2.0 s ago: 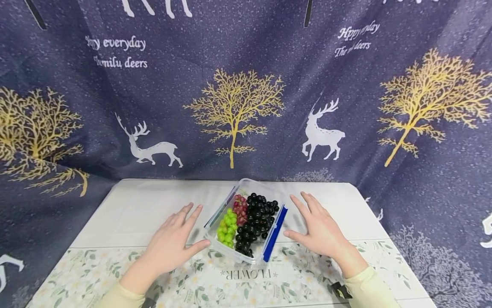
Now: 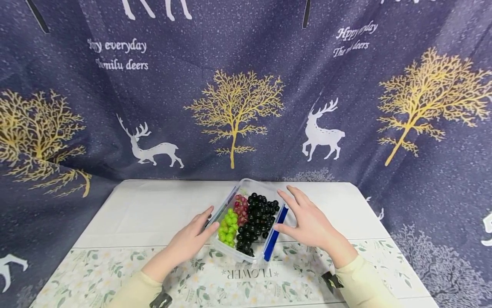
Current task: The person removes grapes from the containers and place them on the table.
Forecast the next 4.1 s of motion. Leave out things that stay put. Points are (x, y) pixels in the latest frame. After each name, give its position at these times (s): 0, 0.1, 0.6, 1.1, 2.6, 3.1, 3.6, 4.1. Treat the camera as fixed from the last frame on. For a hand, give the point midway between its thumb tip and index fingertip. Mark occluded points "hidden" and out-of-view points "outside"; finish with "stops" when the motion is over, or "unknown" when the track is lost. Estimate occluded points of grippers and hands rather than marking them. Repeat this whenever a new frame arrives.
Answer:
right hand: (275, 207) (274, 207) (272, 206) (268, 204) (257, 208) (254, 211) (253, 215) (253, 219)

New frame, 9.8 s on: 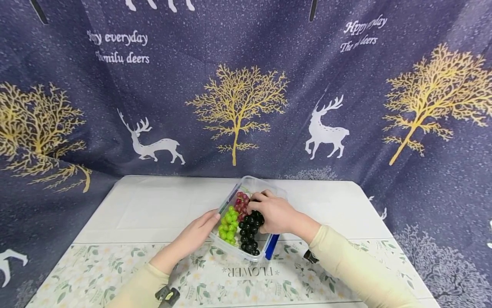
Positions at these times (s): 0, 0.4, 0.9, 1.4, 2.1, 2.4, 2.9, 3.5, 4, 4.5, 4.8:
bunch of black grapes: (254, 221) (254, 220) (254, 218) (255, 217) (254, 216) (254, 215) (255, 212) (256, 210) (257, 208) stops
right hand: (254, 224) (256, 222) (254, 221) (255, 219) (257, 216) (258, 215) (260, 213) (262, 208) (264, 206) stops

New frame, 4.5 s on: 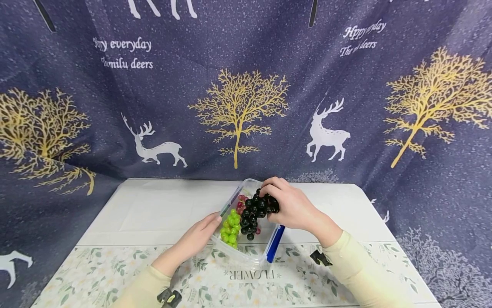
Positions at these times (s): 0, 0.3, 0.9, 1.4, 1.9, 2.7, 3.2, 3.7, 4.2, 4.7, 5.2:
bunch of black grapes: (258, 208) (258, 207) (261, 202) (264, 200) (266, 197) (270, 194) (274, 193) (278, 192) (281, 190) (286, 188) (291, 187)
right hand: (266, 206) (266, 205) (268, 201) (271, 197) (274, 194) (279, 192) (283, 190) (287, 189) (291, 187) (297, 184) (301, 184)

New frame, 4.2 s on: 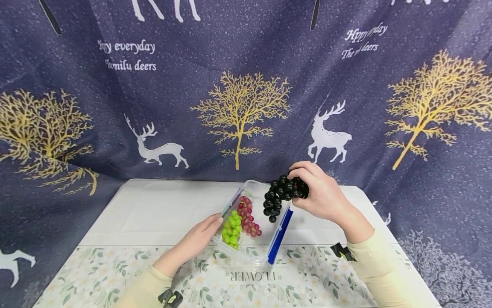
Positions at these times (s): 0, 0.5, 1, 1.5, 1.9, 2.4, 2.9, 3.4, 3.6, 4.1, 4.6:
bunch of black grapes: (283, 192) (287, 189) (292, 189) (296, 187) (300, 186) (305, 186) (309, 187) (311, 187) (312, 188) (314, 189) (317, 189)
right hand: (293, 188) (299, 186) (303, 186) (308, 184) (312, 184) (317, 184) (320, 184) (322, 185) (323, 185) (324, 186) (327, 187)

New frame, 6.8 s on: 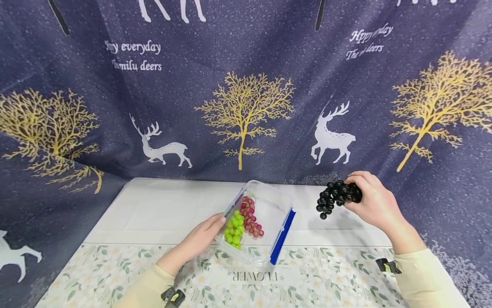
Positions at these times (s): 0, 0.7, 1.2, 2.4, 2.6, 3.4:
bunch of black grapes: (337, 195) (341, 195) (342, 195) (346, 193) stops

